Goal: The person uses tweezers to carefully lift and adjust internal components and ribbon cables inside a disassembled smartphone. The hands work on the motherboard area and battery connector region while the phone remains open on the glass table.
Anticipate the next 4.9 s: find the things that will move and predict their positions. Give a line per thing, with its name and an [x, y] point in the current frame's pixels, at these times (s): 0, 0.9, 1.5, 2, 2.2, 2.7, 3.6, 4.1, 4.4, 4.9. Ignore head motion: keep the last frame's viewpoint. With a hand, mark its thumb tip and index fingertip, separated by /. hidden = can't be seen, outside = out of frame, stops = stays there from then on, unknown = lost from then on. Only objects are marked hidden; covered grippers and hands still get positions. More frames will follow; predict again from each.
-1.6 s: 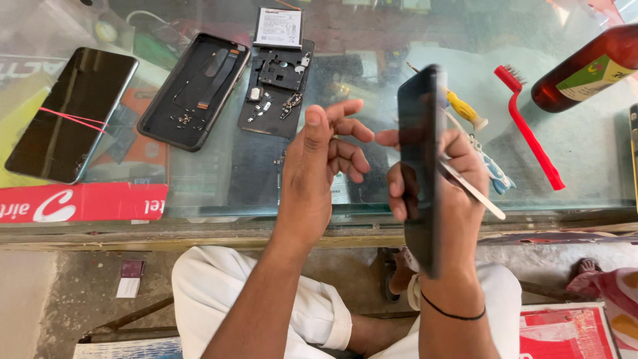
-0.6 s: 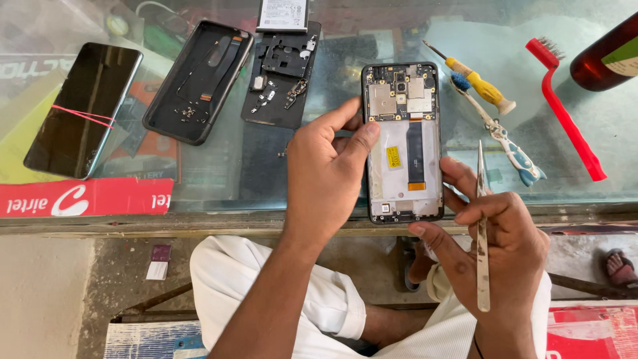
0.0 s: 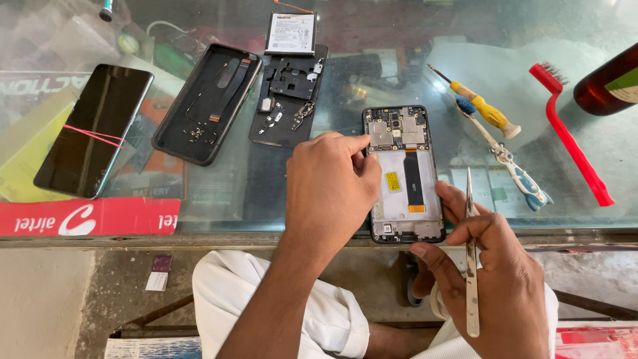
opened smartphone with exposed motherboard: [403, 175] [400, 164] [397, 160] [394, 158] [392, 158] [392, 160] [395, 160] [398, 162] stops
metal tweezers: [471, 253] [530, 255] [572, 250] [543, 262] [535, 233] [528, 275] [493, 286] [502, 283] [503, 286] [509, 283]
left hand: [374, 153]/[370, 140] [397, 244]/[379, 209] [396, 239]/[375, 204] [439, 253]/[412, 208] [447, 255]/[414, 208] [459, 254]/[420, 200] [440, 255]/[426, 198] [452, 260]/[430, 204] stops
right hand: [421, 248]/[463, 242] [486, 243]/[490, 216] [536, 217]/[522, 188] [501, 230]/[497, 214] [491, 206]/[493, 195] [471, 221]/[482, 223] [453, 220]/[467, 237] [462, 221]/[477, 244] [468, 223]/[480, 247] [464, 223]/[469, 212]

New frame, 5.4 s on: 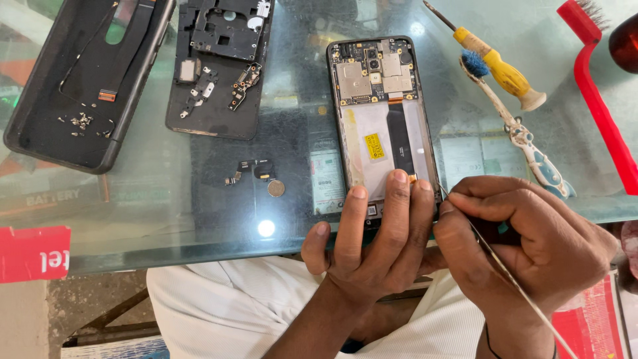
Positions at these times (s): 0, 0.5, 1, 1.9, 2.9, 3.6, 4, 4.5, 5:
opened smartphone with exposed motherboard: [384, 132] [384, 131] [387, 133] [388, 136] [390, 139] [388, 138] [388, 139] stops
metal tweezers: [509, 276] [513, 274] [522, 270] [501, 274] [503, 274] [506, 268] [517, 262] [519, 266] [521, 259]
left hand: [449, 252]/[422, 179] [448, 250]/[419, 179] [445, 240]/[422, 181] [428, 223]/[421, 185] [419, 215]/[422, 187] [440, 235]/[420, 189] [455, 259]/[424, 190] [459, 258]/[424, 192] [457, 259]/[426, 195]
right hand: [456, 202]/[466, 200] [460, 210]/[472, 204] [464, 192]/[472, 198] [455, 197]/[465, 201] [455, 196]/[467, 195] [453, 187]/[465, 182] [459, 183]/[469, 185] [459, 180]/[471, 179] [460, 177]/[471, 176]

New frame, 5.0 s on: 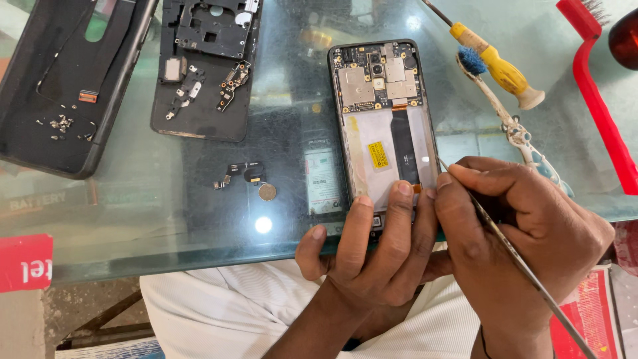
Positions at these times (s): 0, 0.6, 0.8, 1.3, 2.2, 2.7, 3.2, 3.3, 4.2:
metal tweezers: [516, 257] [525, 259] [521, 255] [529, 256] [520, 257] [529, 256] [529, 255] [517, 248] [520, 258]
left hand: [452, 258]/[421, 193] [453, 257]/[424, 197] [455, 253]/[427, 197] [455, 253]/[427, 191] [448, 252]/[424, 197] [458, 259]/[421, 199] [455, 253]/[424, 202] [454, 254]/[424, 200] [465, 241]/[428, 180]
right hand: [456, 174]/[466, 174] [459, 175]/[469, 173] [456, 168]/[468, 170] [460, 176]/[470, 176] [456, 171]/[469, 173] [457, 172]/[467, 176] [458, 171]/[470, 170] [456, 164]/[470, 161] [480, 215]/[516, 227]

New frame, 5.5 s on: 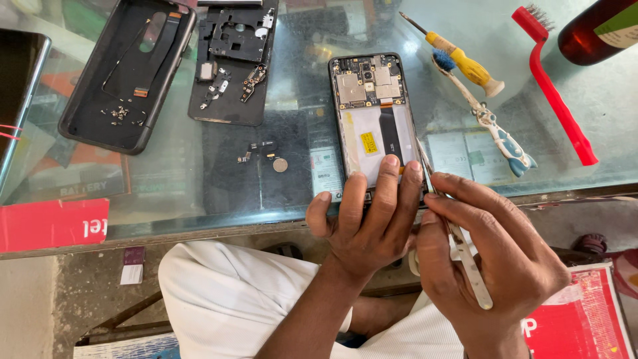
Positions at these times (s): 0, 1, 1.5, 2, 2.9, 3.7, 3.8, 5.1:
metal tweezers: [453, 223] [446, 227] [440, 212] [439, 207] [452, 229] [452, 215] [453, 218] [441, 214]
left hand: [433, 222]/[410, 160] [421, 197]/[409, 162] [410, 191]/[408, 169] [410, 190]/[407, 167] [424, 207]/[413, 167] [426, 208]/[411, 171] [428, 209]/[411, 171] [417, 201]/[407, 165]
right hand: [440, 213]/[443, 196] [442, 209]/[435, 204] [443, 195]/[430, 186] [436, 190]/[427, 182] [444, 207]/[438, 204] [448, 201]/[438, 199] [450, 201]/[442, 199] [437, 193]/[430, 194]

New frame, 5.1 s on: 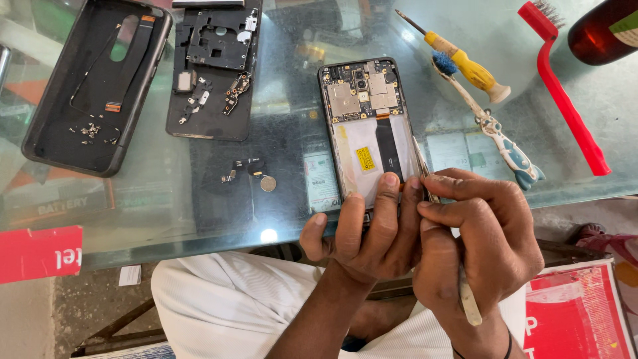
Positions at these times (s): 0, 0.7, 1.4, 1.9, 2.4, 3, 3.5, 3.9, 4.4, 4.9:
metal tweezers: [446, 229] [447, 225] [503, 215] [516, 173] [533, 37] [493, 39] [497, 40] [499, 41] [485, 42] [475, 49]
left hand: [420, 214]/[408, 175] [415, 204]/[409, 178] [433, 202]/[406, 168] [425, 199]/[401, 166] [427, 201]/[401, 170] [427, 200]/[398, 170] [427, 203]/[400, 171] [425, 205]/[399, 173] [417, 203]/[391, 171] [414, 201]/[392, 167]
right hand: [441, 206]/[434, 207] [438, 204]/[434, 202] [474, 179]/[484, 179] [451, 143]/[463, 134] [479, 52]/[487, 53] [443, 55]/[458, 50] [442, 58]/[450, 52] [451, 58]/[442, 61] [428, 70]/[429, 62] [425, 74]/[424, 66]

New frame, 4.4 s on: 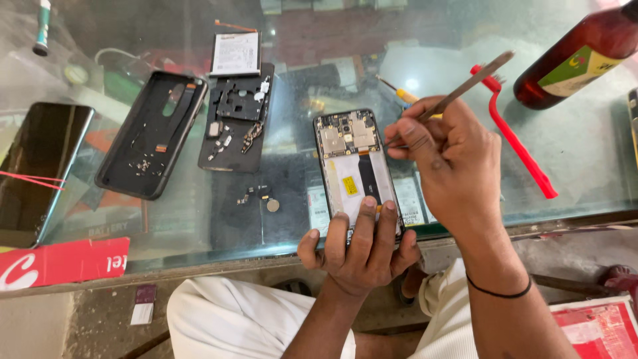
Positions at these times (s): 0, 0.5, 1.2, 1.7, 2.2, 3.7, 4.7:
right hand: [406, 120]/[408, 114] [406, 123]/[405, 117] [411, 121]/[407, 114] [408, 123]/[409, 120] [403, 129]/[406, 131] [403, 134]/[407, 134] [404, 137]/[405, 136]

